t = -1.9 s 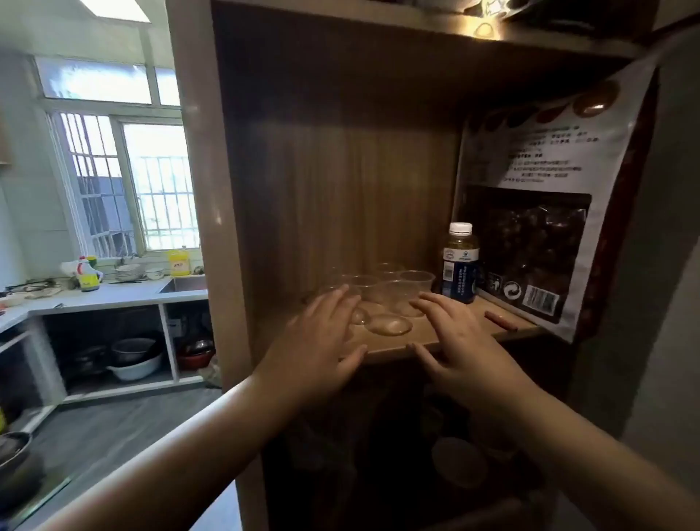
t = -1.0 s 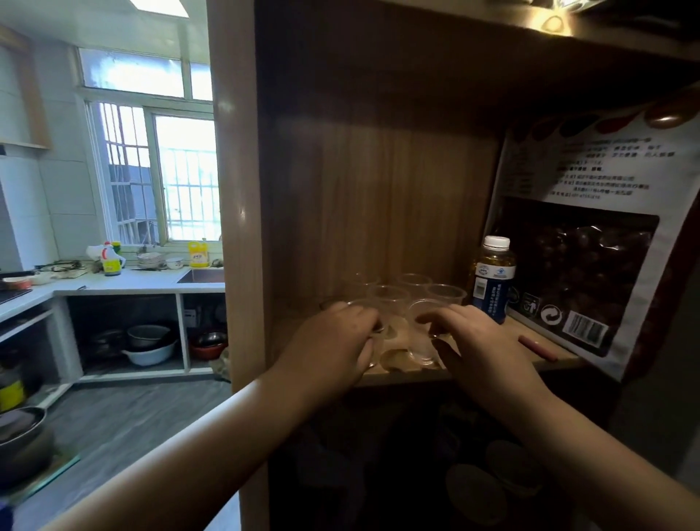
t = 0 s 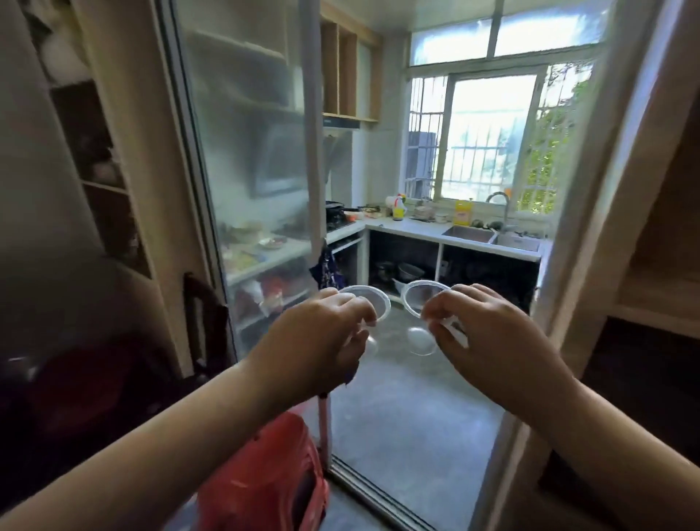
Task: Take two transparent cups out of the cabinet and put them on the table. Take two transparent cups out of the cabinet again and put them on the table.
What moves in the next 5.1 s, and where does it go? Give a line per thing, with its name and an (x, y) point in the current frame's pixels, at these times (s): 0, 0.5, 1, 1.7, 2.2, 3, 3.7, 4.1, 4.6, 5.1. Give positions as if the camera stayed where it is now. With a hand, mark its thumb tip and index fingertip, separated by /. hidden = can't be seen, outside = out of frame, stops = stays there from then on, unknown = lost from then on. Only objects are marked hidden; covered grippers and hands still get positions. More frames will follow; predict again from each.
transparent plastic cup: (366, 313) outside outside outside outside outside outside outside outside hidden
transparent plastic cup: (424, 315) outside outside outside outside outside outside outside outside hidden
left hand: (366, 332)/(373, 323) outside outside outside outside outside outside outside outside (47, 248)/(83, 225)
right hand: (431, 324)/(425, 318) (10, 329)/outside outside outside outside outside outside outside outside (50, 251)/(89, 221)

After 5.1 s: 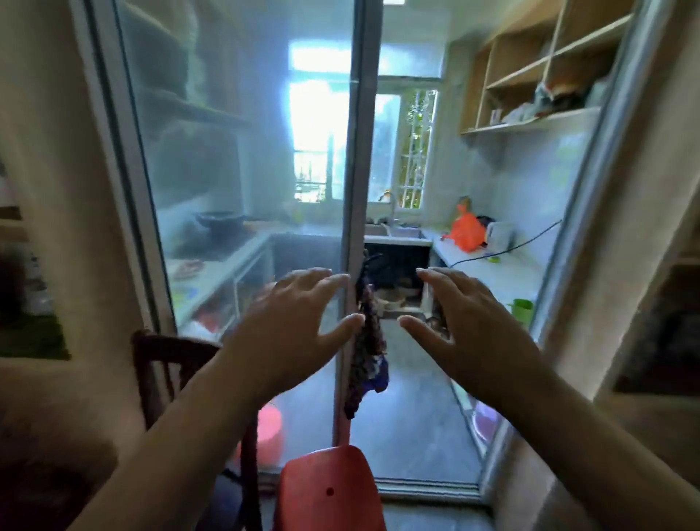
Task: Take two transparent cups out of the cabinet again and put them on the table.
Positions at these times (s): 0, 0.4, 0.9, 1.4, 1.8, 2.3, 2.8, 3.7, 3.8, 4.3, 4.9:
transparent plastic cup: hidden outside outside outside outside outside outside outside outside (553, 311) outside
transparent plastic cup: hidden outside outside outside outside outside outside outside outside (594, 300) outside
left hand: (364, 315)/(352, 272) (618, 293)/(597, 256) (688, 258)/(682, 237) outside outside outside outside outside outside (599, 313)/(591, 316) outside
right hand: (399, 316)/(416, 262) (658, 298)/(679, 257) outside outside outside outside outside outside outside (614, 311)/(613, 309) outside

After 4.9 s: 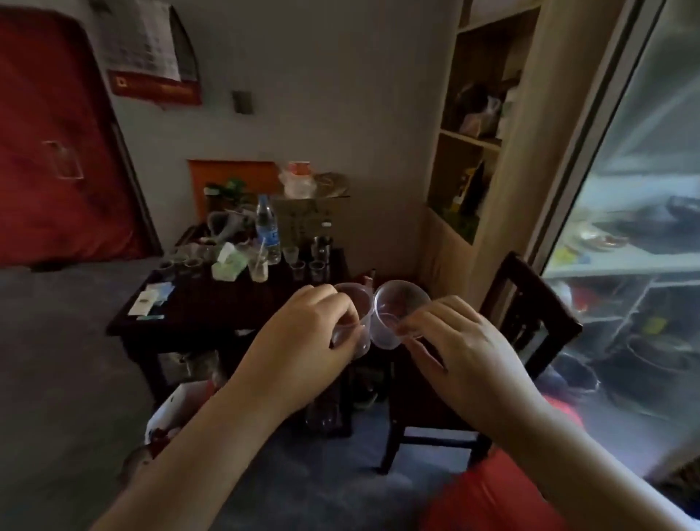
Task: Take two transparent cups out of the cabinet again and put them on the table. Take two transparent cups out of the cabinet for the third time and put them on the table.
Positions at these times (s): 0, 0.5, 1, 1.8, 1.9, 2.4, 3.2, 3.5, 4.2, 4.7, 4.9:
transparent plastic cup: (352, 315) (323, 259) (307, 250) (287, 259) (287, 263) (287, 275) (284, 269) (285, 259) (288, 210) hidden hidden
transparent plastic cup: (397, 313) (348, 250) (329, 243) (302, 253) (303, 257) (301, 268) (299, 261) (294, 243) hidden hidden hidden
left hand: (366, 330)/(354, 332) (333, 263)/(327, 267) (315, 256)/(317, 252) (290, 265)/(294, 260) (290, 268)/(294, 263) (289, 278)/(293, 275) (287, 272)/(290, 266) (293, 240)/(295, 231) (435, 202)/(454, 178) unknown
right hand: (407, 342)/(399, 327) (356, 269)/(347, 265) (334, 257)/(326, 253) (302, 261)/(296, 260) (303, 264)/(298, 264) (304, 277)/(298, 274) (303, 270)/(301, 267) (309, 242)/(313, 236) (439, 214)/(469, 195) unknown

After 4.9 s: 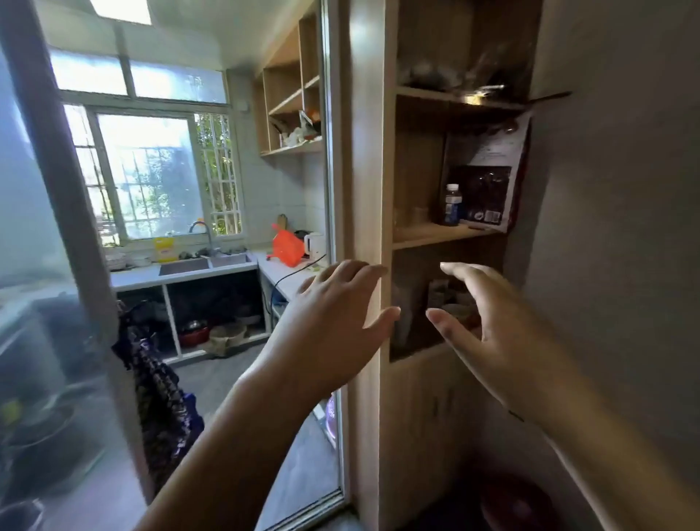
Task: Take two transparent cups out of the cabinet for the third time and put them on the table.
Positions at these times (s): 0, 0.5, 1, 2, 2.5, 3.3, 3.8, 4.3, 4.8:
transparent plastic cup: (399, 219) (399, 219) (399, 219) (399, 219) (401, 215) (436, 218) (409, 231) (266, 311) outside
transparent plastic cup: (419, 218) (419, 218) (419, 218) (419, 218) (414, 217) (448, 219) (419, 230) (288, 296) (127, 464)
left hand: (399, 304)/(389, 261) (441, 242)/(435, 220) (443, 242)/(436, 222) (418, 217)/(409, 202) (416, 213)/(414, 213) (447, 213)/(445, 216) (421, 226)/(419, 227) (296, 298)/(289, 306) (124, 508)/outside
right hand: (427, 310)/(434, 255) (447, 243)/(453, 214) (454, 240)/(455, 219) (421, 214)/(416, 201) (422, 217)/(416, 209) (457, 215)/(455, 215) (431, 225)/(433, 225) (307, 292)/(308, 293) (159, 455)/(150, 458)

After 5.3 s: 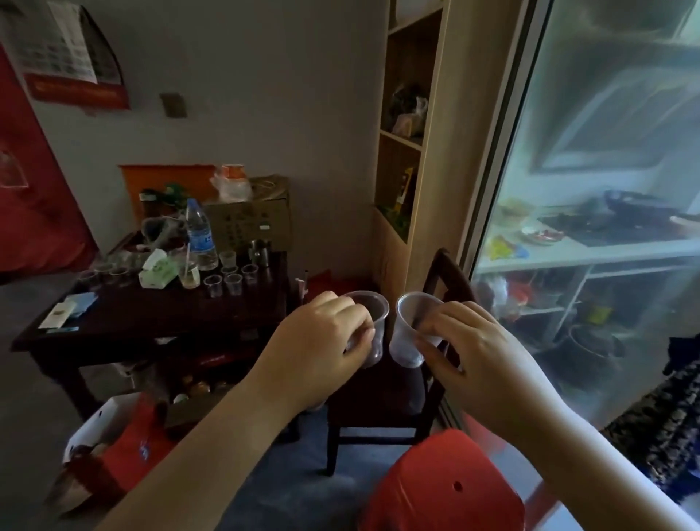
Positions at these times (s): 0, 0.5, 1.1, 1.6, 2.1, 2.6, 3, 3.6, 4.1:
transparent plastic cup: (367, 325) (284, 312) (162, 283) (187, 271) (215, 260) (222, 271) (221, 279) (222, 287) (220, 280)
transparent plastic cup: (416, 327) (320, 303) (183, 271) (205, 260) (233, 255) (241, 269) (243, 276) (246, 286) (242, 280)
left hand: (370, 329)/(363, 337) (286, 316)/(284, 321) (165, 286)/(167, 288) (190, 275)/(193, 271) (220, 263)/(222, 264) (226, 274)/(228, 275) (223, 284)/(226, 283) (223, 293)/(227, 292) (225, 288)/(228, 281)
right hand: (421, 343)/(420, 340) (326, 314)/(323, 310) (185, 280)/(183, 285) (207, 268)/(204, 270) (230, 259)/(231, 264) (238, 271)/(239, 275) (239, 278)/(241, 283) (247, 290)/(243, 292) (243, 284)/(240, 283)

